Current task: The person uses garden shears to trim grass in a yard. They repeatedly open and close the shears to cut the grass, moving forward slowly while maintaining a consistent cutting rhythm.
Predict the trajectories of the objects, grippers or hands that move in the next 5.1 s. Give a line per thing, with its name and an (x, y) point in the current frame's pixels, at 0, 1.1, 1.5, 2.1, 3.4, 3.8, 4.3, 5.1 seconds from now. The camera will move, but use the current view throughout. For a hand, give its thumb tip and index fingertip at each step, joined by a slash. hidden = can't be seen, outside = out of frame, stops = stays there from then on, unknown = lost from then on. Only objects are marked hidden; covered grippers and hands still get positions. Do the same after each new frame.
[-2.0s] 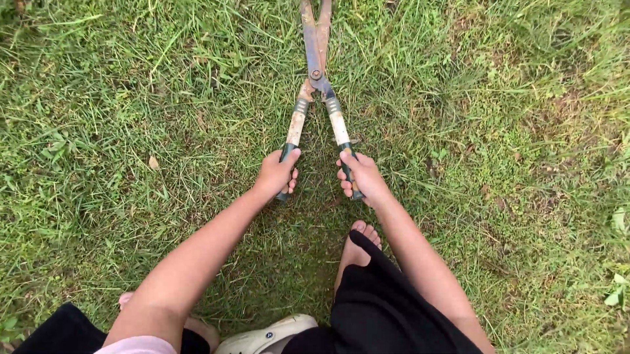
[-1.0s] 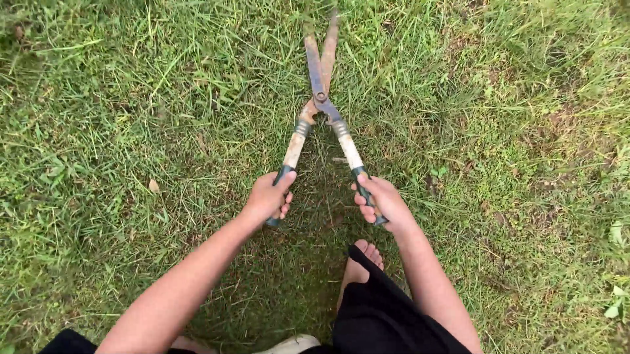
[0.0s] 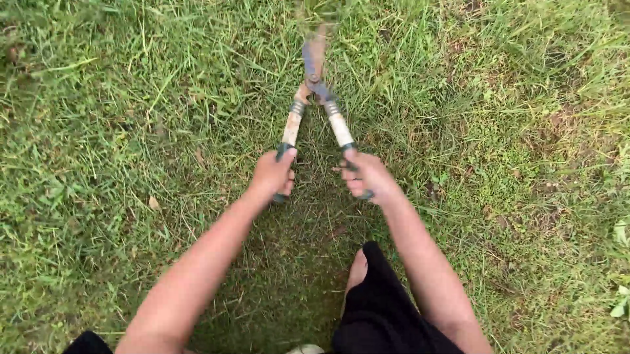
rusty garden shears with white and green handles: (315, 94) (262, 114) (281, 163) (291, 156) (283, 169) (286, 160) (296, 168) (316, 153)
left hand: (292, 153)/(293, 163) (274, 182)/(284, 192) (280, 236)/(284, 257) (289, 220)/(293, 232) (271, 236)/(274, 248) (269, 226)/(272, 241) (271, 242)/(272, 255) (307, 218)/(310, 229)
right hand: (346, 152)/(340, 164) (299, 175)/(299, 184) (328, 232)/(326, 239) (318, 219)/(316, 230) (327, 226)/(329, 236) (335, 216)/(333, 227) (346, 236)/(346, 244) (329, 222)/(328, 229)

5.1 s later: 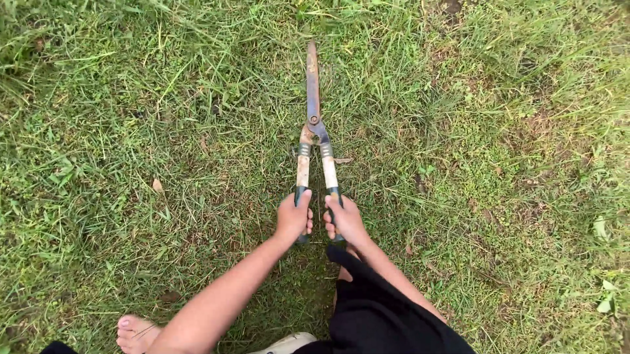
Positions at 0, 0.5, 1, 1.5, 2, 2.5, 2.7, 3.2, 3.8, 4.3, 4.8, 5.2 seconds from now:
rusty garden shears with white and green handles: (315, 134) (336, 188) (358, 165) (362, 174) (364, 174) (359, 173) (351, 168) (345, 169) (358, 167) (354, 177) (356, 184) (355, 177)
left hand: (307, 193)/(310, 205) (280, 243)/(277, 254) (316, 213)/(314, 224) (335, 228)/(334, 240) (345, 229)/(346, 247) (324, 227)/(321, 241) (333, 229)/(332, 241) (329, 227)/(330, 237) (331, 220)/(331, 232) (328, 236)/(327, 250) (316, 233)/(314, 243) (318, 229)/(317, 240)
right hand: (327, 197)/(326, 206) (379, 263)/(382, 270) (379, 230)/(375, 239) (377, 232)/(369, 242) (376, 234)/(370, 245) (385, 236)/(379, 249) (356, 233)/(352, 244) (347, 233)/(347, 241) (370, 236)/(373, 242) (366, 253)/(372, 259) (368, 255)/(375, 263) (378, 240)/(373, 253)

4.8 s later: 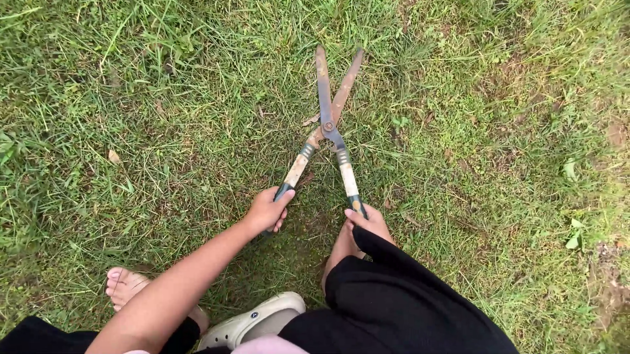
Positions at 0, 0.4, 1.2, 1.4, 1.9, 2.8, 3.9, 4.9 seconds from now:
rusty garden shears with white and green handles: (327, 138) (325, 129) (335, 120) (334, 106) (334, 84) (336, 90) (313, 119) (305, 136)
left hand: (289, 191)/(288, 202) (290, 186)/(291, 198) (297, 180)/(295, 192) (295, 158)/(292, 170) (315, 141)/(314, 154) (317, 151)/(315, 162) (284, 178)/(281, 189) (268, 203)/(265, 214)
right hand: (345, 210)/(352, 217) (353, 194)/(349, 207) (362, 189)/(360, 202) (363, 168)/(360, 181) (352, 143)/(345, 155) (343, 155)/(338, 167) (335, 186)/(334, 195) (348, 202)/(348, 213)

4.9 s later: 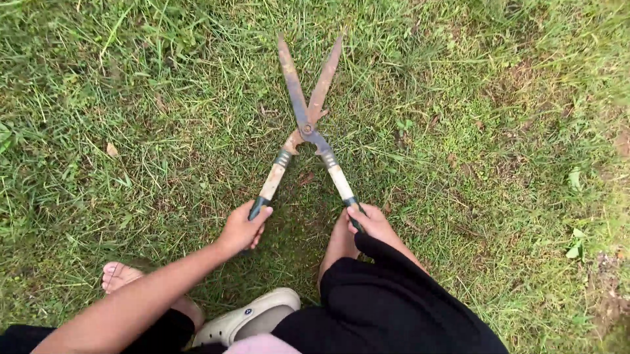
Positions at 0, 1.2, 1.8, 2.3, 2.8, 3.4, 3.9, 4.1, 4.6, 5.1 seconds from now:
rusty garden shears with white and green handles: (307, 140) (294, 117) (294, 129) (297, 128) (285, 138) (319, 112) (387, 138) (393, 128) (412, 139) (404, 146)
left hand: (267, 207)/(264, 217) (291, 182)/(293, 191) (286, 195)/(287, 208) (290, 197)/(292, 207) (291, 207)/(296, 216) (246, 160)/(240, 167) (327, 176)/(321, 178) (345, 178)/(340, 181) (380, 191)/(376, 195) (354, 191)/(348, 197)
right hand: (349, 207)/(348, 219) (314, 180)/(311, 195) (334, 187)/(333, 201) (333, 192)/(329, 206) (306, 203)/(305, 217) (356, 191)/(356, 204) (400, 212)/(393, 225) (409, 196)/(399, 206) (415, 197)/(402, 205) (420, 208)/(407, 217)

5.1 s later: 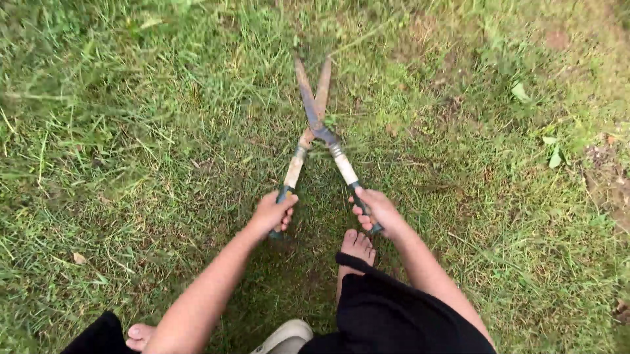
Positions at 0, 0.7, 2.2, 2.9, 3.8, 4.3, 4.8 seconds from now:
rusty garden shears with white and green handles: (318, 138) (312, 134) (322, 125) (317, 126) (278, 128) (276, 126) (280, 130)
left hand: (294, 197)/(291, 205) (309, 191)/(310, 200) (311, 179)/(313, 186) (309, 181)/(311, 188) (260, 188)/(262, 195) (279, 184)/(282, 191) (276, 185)/(280, 194)
right hand: (357, 187)/(352, 200) (337, 184)/(331, 199) (361, 175)/(355, 190) (338, 179)/(331, 193) (325, 176)/(324, 189) (303, 177)/(303, 190) (321, 177)/(322, 193)

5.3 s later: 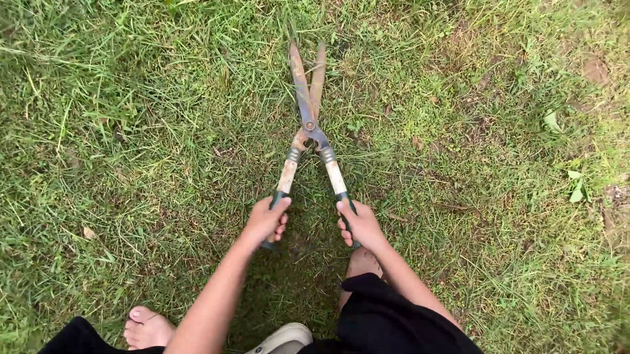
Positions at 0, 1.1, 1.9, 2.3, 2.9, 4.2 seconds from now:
rusty garden shears with white and green handles: (310, 138) (292, 125) (284, 124) (289, 125) (318, 141) (309, 144)
left hand: (287, 199)/(286, 208) (302, 182)/(310, 193) (261, 178)/(263, 186) (270, 184)/(273, 192) (292, 200)/(294, 207) (302, 204)/(305, 213)
right hand: (338, 201)/(339, 213) (320, 180)/(314, 194) (319, 177)/(315, 190) (321, 180)/(315, 194) (351, 200)/(347, 212) (336, 202)/(327, 216)

